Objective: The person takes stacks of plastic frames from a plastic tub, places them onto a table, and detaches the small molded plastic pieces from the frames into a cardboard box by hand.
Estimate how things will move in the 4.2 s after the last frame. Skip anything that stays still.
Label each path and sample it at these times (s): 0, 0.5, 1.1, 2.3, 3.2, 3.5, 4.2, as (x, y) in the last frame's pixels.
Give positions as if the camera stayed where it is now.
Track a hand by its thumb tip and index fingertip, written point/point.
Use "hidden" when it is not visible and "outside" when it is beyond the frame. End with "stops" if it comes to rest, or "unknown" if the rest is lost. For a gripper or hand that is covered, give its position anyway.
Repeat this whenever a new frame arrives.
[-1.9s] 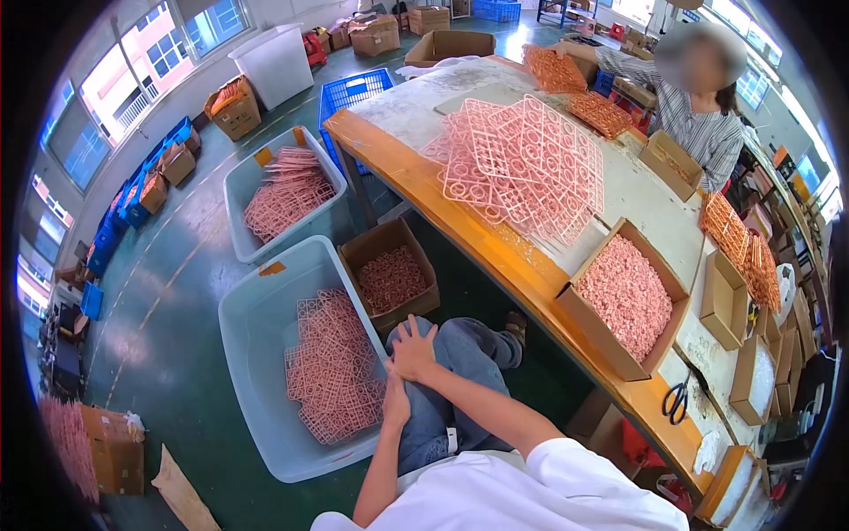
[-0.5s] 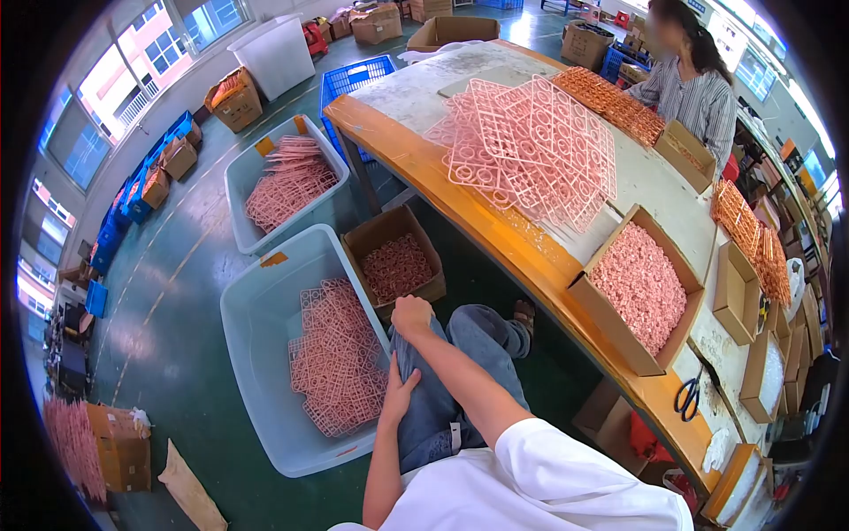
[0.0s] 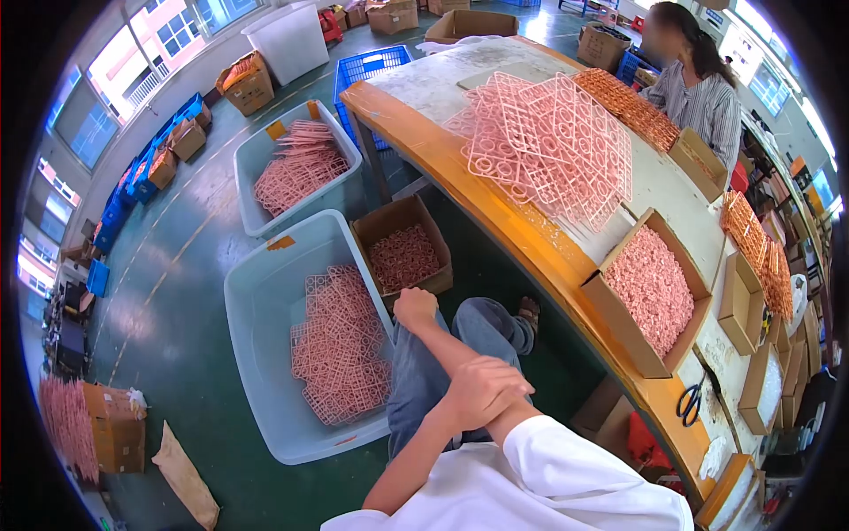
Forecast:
stack of pink plastic frames: (340, 348) (340, 348) (340, 348) (340, 348) (340, 348) (325, 355) (325, 356)
left hand: (520, 386)/(527, 387) (518, 386)/(519, 394) (505, 394)/(507, 400) (467, 378)/(473, 366) (340, 380)/(340, 392) (338, 369)/(329, 386) (324, 376)/(331, 379)

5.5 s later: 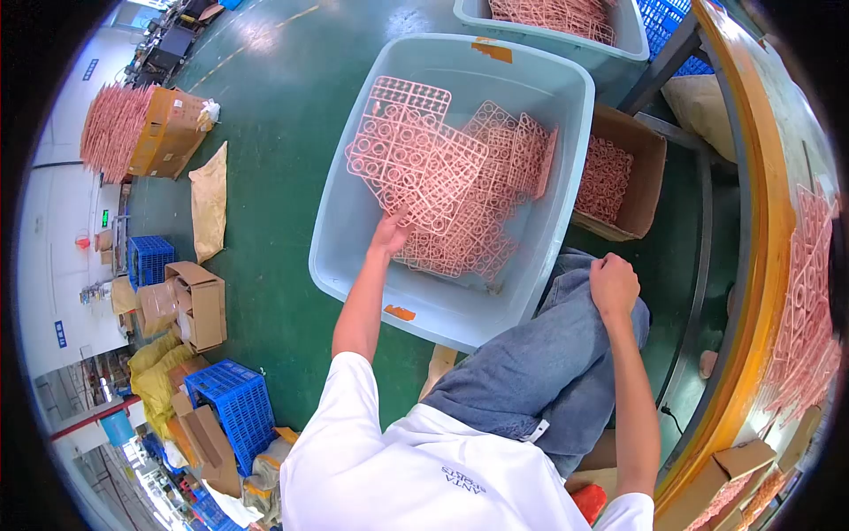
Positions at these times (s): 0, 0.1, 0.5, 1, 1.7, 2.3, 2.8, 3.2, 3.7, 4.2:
stack of pink plastic frames: (414, 159) (423, 154) (454, 207) (471, 215) (462, 212) (428, 197) (475, 242) (483, 247) stops
left hand: (404, 208)/(399, 193) (409, 204)/(407, 190) (442, 244)/(443, 234) (451, 242)/(444, 242) (448, 235)/(446, 226) (392, 214)/(399, 203) (462, 240)/(459, 232) (466, 248)/(439, 234) (474, 253)/(478, 252) (472, 252)/(474, 256)

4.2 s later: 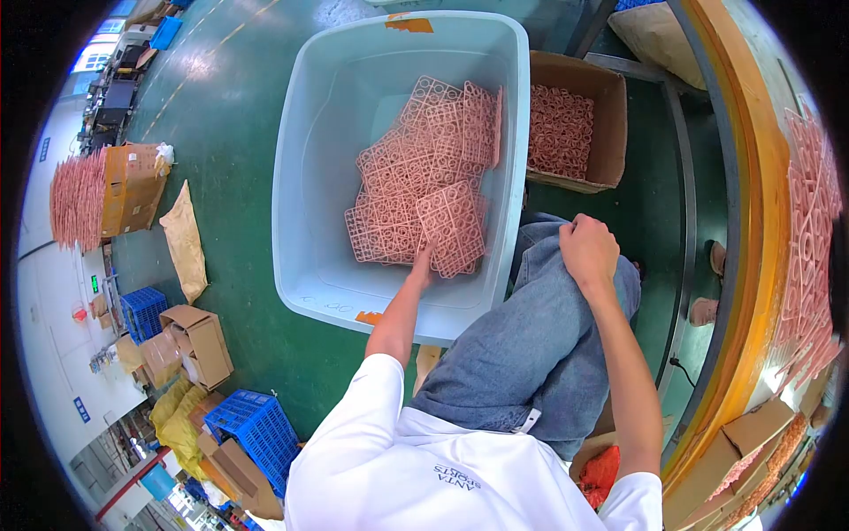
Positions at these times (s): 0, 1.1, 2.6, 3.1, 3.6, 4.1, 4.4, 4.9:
stack of pink plastic frames: (451, 230) (415, 184) hidden hidden hidden (827, 319) stops
left hand: (436, 239)/(442, 240) (386, 218)/(383, 209) unknown
right hand: (573, 226)/(579, 231) (584, 237)/(584, 236) (602, 267)/(596, 266) (595, 259)/(591, 260) (638, 278)/(646, 256) (602, 250)/(601, 251) (598, 255)/(593, 255) (594, 252)/(590, 252)

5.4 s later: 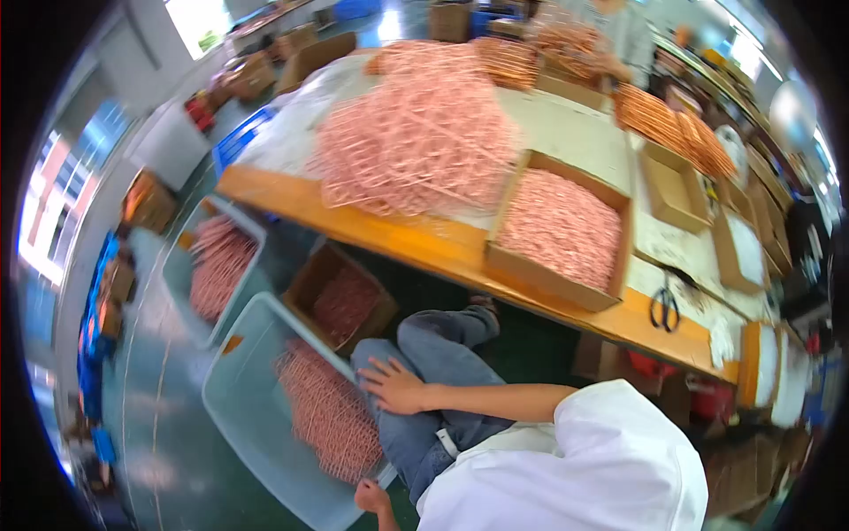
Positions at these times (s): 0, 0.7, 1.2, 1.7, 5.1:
large light blue plastic tub: (295, 412) (292, 413) (291, 421) (290, 435) (313, 401)
empty shallow cardboard box: (675, 189) (672, 186) (721, 152) (692, 195) (329, 321)
left hand: (366, 480)/(373, 483) (364, 478)/(371, 482) (361, 479)/(365, 484) (358, 482)/(363, 487) (351, 456)/(359, 453)
right hand: (379, 404)/(365, 386) (680, 225)/(688, 215) (759, 203)/(768, 183) (592, 228)/(576, 248) (312, 317)/(319, 325)

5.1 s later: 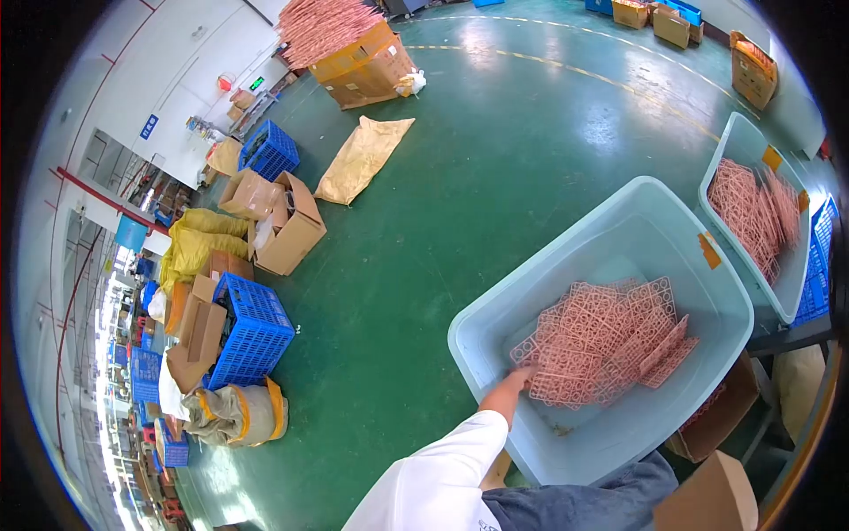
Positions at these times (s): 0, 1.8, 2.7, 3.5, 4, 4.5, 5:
large stack of pink plastic frames: (590, 342) (597, 344) (595, 354) (608, 354) (635, 340) (690, 338) hidden
left hand: (543, 362)/(541, 369) (570, 372)/(568, 365) (551, 355)/(558, 352) (546, 361)/(554, 355) (560, 370)/(574, 359) (615, 370)/(634, 354) (803, 423)/(812, 406)

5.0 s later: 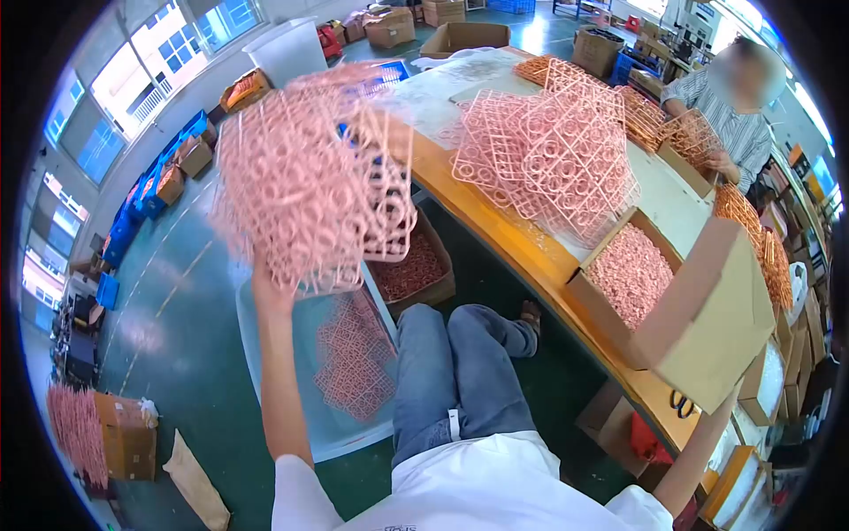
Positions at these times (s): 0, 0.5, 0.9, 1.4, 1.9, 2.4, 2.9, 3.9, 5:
large stack of pink plastic frames: (313, 183) (447, 105) (465, 126) (455, 130) stops
empty shallow cardboard box: (710, 316) (753, 337) (751, 312) (736, 315) stops
deep cardboard box of pink pieces: (413, 268) (413, 268) (413, 268) (413, 268) (413, 268) (400, 266) (441, 345) (433, 352) (433, 352)
single pink plastic frame: hidden hidden hidden hidden hidden hidden (454, 101) (451, 93) (299, 216)
left hand: (258, 253)/(267, 235) (407, 106)/(413, 105) (424, 110)/(428, 112) (366, 208)/(373, 205) (344, 360)/(333, 349) (343, 356)/(336, 348) (347, 357)/(341, 348) (341, 362)/(335, 353) (311, 321)/(312, 293)
right hand: (742, 366)/(737, 356) (778, 374)/(774, 363) (759, 343)/(764, 340) (734, 331)/(741, 318) (414, 337)/(408, 325) (420, 304)/(420, 304) (437, 365)/(441, 363) (492, 84)/(485, 78) (323, 252)/(312, 218)

